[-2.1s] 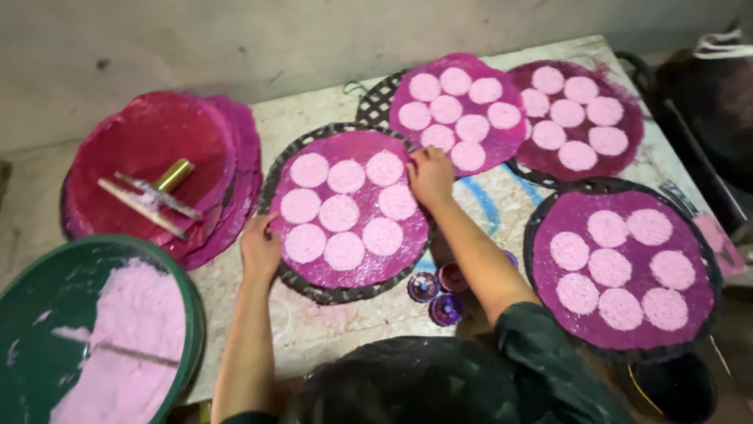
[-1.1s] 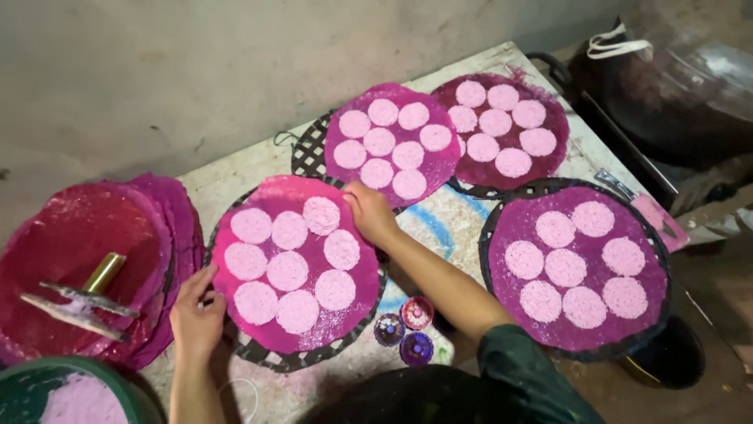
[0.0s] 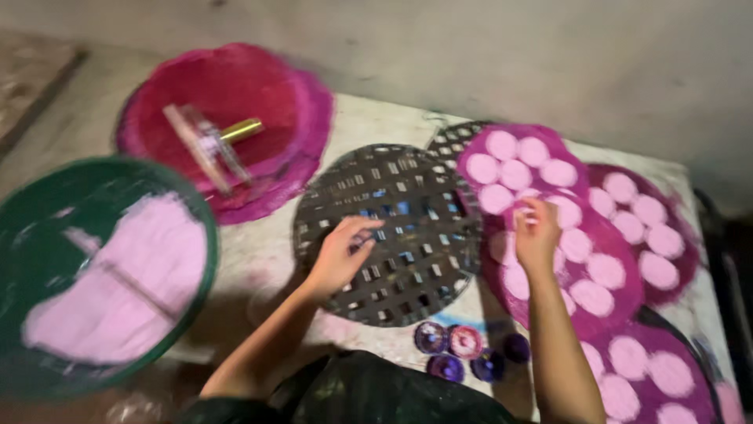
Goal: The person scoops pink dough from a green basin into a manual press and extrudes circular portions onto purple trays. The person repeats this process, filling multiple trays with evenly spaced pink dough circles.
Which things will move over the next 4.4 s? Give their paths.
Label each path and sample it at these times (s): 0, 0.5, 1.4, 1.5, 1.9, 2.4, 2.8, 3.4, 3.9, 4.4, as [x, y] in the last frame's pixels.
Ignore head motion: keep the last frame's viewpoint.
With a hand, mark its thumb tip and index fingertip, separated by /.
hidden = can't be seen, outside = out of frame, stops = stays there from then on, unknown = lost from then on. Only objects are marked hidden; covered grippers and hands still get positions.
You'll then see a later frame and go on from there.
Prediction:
manual dough press with brass nozzle: [209, 144] [171, 157] [458, 336] [470, 353] [455, 311] [496, 312] [475, 269] [524, 282] [442, 281] [332, 257]
red round sheet with pink rim: [218, 118] [218, 118] [198, 135] [209, 141] [181, 113] [328, 173] [351, 235] [331, 241] stops
white ring mold: [271, 309] [271, 309] [271, 309] [271, 309] [271, 309] [271, 309] [271, 309] [271, 309] [260, 324] [302, 275]
left hand: [371, 243]/[379, 225] [224, 355]/[233, 331] [275, 194]/[264, 161] [272, 185]/[268, 165] [220, 111]/[220, 103] [358, 223]/[365, 214] [374, 302]/[381, 293] [249, 322]/[238, 296] [249, 326]/[237, 324] [292, 221]/[310, 206]
right hand: [518, 213]/[522, 200] [212, 193]/[225, 164] [428, 399]/[456, 354] [437, 406]/[464, 361] [436, 372]/[451, 340] [460, 360]/[481, 330] [458, 313]/[470, 291] [483, 316]/[520, 295] [453, 340]/[448, 292] [393, 289]/[380, 306]

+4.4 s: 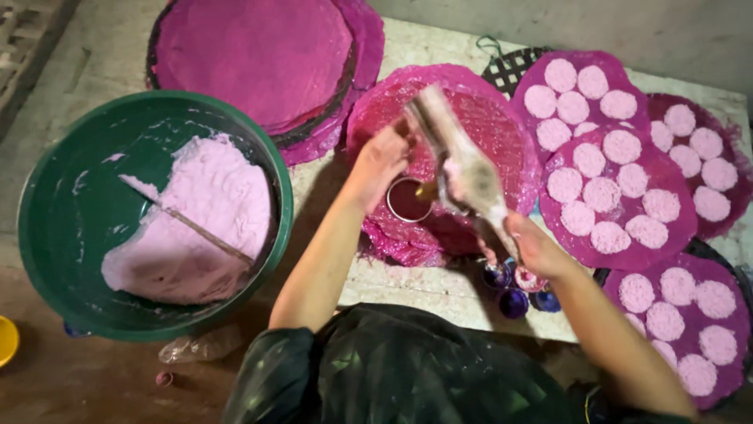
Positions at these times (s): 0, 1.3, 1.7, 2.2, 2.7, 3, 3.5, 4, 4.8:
manual dough press with brass nozzle: [468, 174] [418, 170] [424, 163] [434, 161] [500, 154] [527, 172] [553, 171] [431, 387] [72, 385]
white ring mold: [409, 199] [413, 198] [413, 198] [413, 198] [413, 198] [412, 199] [406, 144] [383, 168] [383, 168]
left hand: [403, 141]/[412, 127] [342, 109]/[348, 127] [354, 104]/[359, 121] [357, 130]/[378, 135] [411, 203]/[396, 155] [417, 222]/[400, 163] [434, 185]/[420, 98] [413, 355]/[415, 343] outside/[109, 376]
right hand: [504, 213]/[479, 231] [448, 172]/[464, 200] [457, 166]/[473, 195] [471, 166]/[483, 199] [523, 184]/[495, 205] [549, 219]/[510, 225] [558, 232]/[523, 230] [514, 413]/[510, 334] [176, 236]/[181, 243]

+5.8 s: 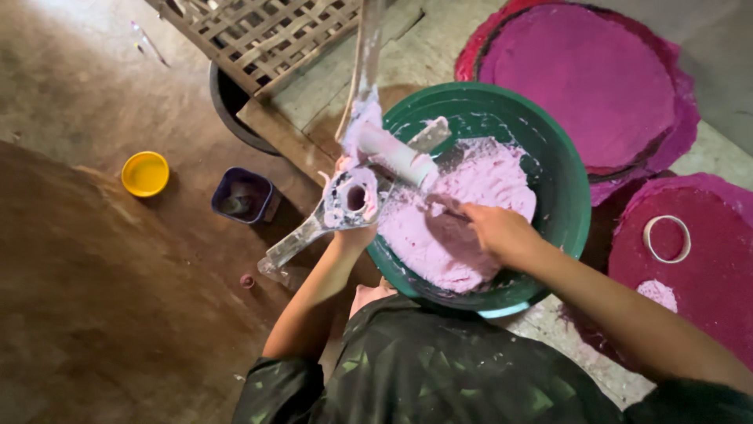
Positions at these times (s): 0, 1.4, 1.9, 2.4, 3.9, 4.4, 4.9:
manual dough press with brass nozzle: [355, 188] [391, 155] [411, 134] [420, 141] [430, 185] stops
long wooden dough spatula: [447, 205] [471, 167] [466, 162] [453, 175] [534, 216] [525, 224] [569, 202]
left hand: [378, 191]/[360, 163] [415, 168]/[410, 127] [412, 132]/[384, 71] [408, 126]/[412, 77] [450, 201]/[453, 151] [452, 195]/[454, 143] [431, 181]/[447, 155]
right hand: [472, 233]/[454, 205] [528, 216]/[513, 186] [474, 201]/[478, 175] [476, 212]/[476, 184] [467, 218]/[469, 201] [466, 219]/[466, 204] [497, 216]/[492, 205]

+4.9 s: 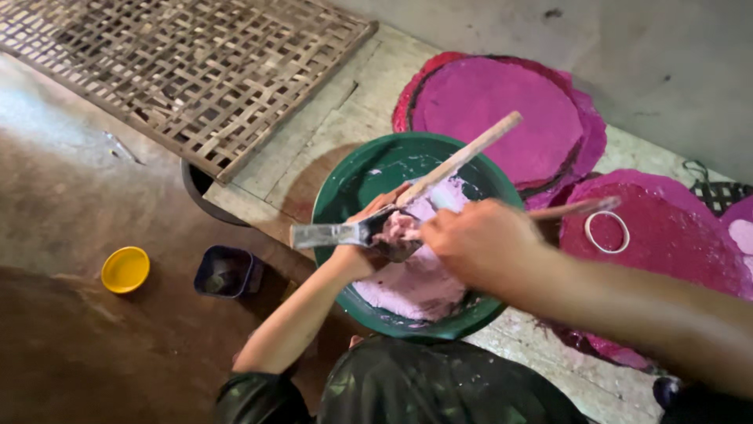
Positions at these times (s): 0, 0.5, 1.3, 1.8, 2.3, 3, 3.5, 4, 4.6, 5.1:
manual dough press with brass nozzle: [386, 224] [388, 228] [367, 187] [331, 137] [698, 345] outside outside [749, 275] [675, 223] [651, 224]
white ring mold: [607, 232] [607, 232] [607, 232] [607, 232] [607, 232] [607, 232] [593, 222] [626, 235] [633, 223] [633, 223]
long wooden dough spatula: [512, 219] [501, 239] [431, 201] [433, 269] [468, 258] stops
left hand: [392, 220]/[402, 194] [406, 243]/[401, 187] [384, 200]/[377, 171] [365, 163]/[354, 147] [647, 373]/[649, 349] [742, 318]/[740, 301] [586, 217]/[587, 205] [635, 207]/[618, 184] [600, 153]/[618, 148] [567, 160]/[589, 161]
right hand: [451, 244]/[445, 234] [438, 251]/[439, 239] [449, 236]/[441, 216] [432, 265]/[422, 225] outside outside/[737, 345] outside outside/[712, 312] [738, 243]/[690, 275] [701, 238]/[684, 279]

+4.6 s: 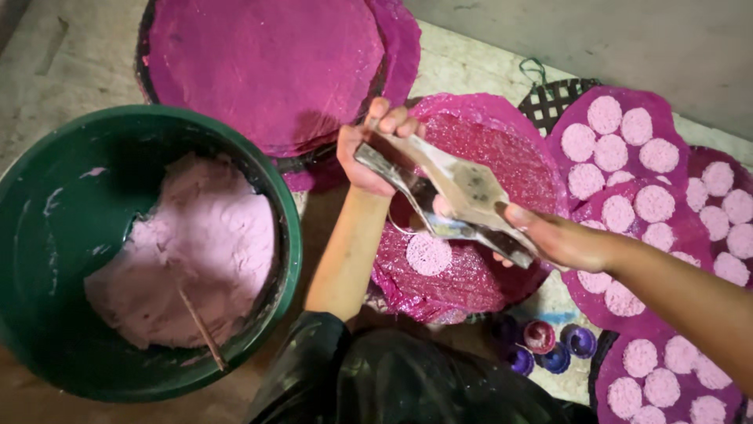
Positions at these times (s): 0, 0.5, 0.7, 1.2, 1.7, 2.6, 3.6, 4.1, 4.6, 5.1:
manual dough press with brass nozzle: [453, 198] [437, 198] [436, 183] [430, 191] [438, 177] [607, 207] [435, 145] [442, 132] [449, 135] [439, 134]
white ring mold: [406, 216] [406, 216] [406, 216] [406, 216] [406, 216] [430, 157] [473, 155] stops
left hand: [356, 128]/[374, 118] [340, 133]/[363, 130] [344, 113]/[368, 115] [347, 117]/[363, 120] [353, 104]/[376, 107] [423, 190]/[423, 123] [341, 73]/[368, 95] [361, 58]/[379, 86] [369, 66]/[389, 89] [355, 53]/[389, 74]
right hand: [513, 210]/[489, 238] [479, 211]/[482, 246] [478, 204]/[483, 226] [470, 209]/[470, 243] [477, 197]/[474, 220] [622, 274]/[554, 240] [473, 154]/[474, 187] [478, 145]/[482, 162] [489, 143]/[496, 174] [477, 147]/[476, 172]

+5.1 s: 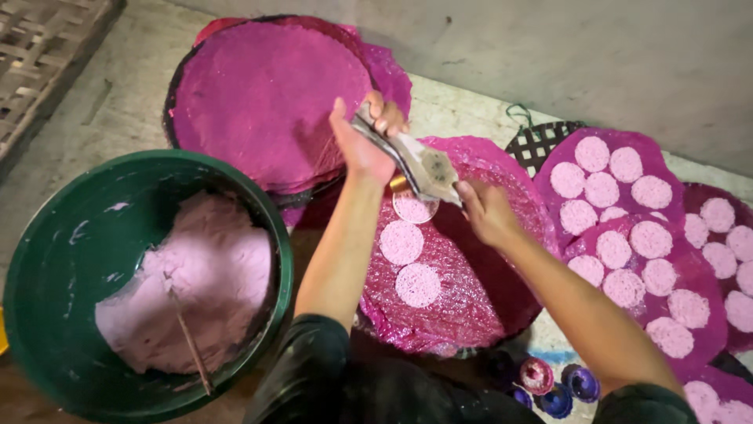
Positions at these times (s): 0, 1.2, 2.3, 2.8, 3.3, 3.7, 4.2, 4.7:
manual dough press with brass nozzle: [424, 170] [556, 340] outside outside outside outside [29, 337] [41, 342]
long wooden dough spatula: [189, 339] [189, 339] [189, 339] [186, 281] [155, 342] [147, 355] [93, 341] [88, 337]
left hand: [341, 99]/[372, 116] [542, 356]/[575, 308] outside outside [18, 341]/outside outside [73, 339]/[33, 299] [77, 353]/[47, 308]
right hand: [462, 180]/[464, 204] [593, 401]/[602, 357] [123, 308]/[50, 345] [215, 292]/[216, 280] [186, 357]/[159, 339] [184, 372]/[182, 350] [56, 378]/[58, 367] [43, 379]/[39, 373]

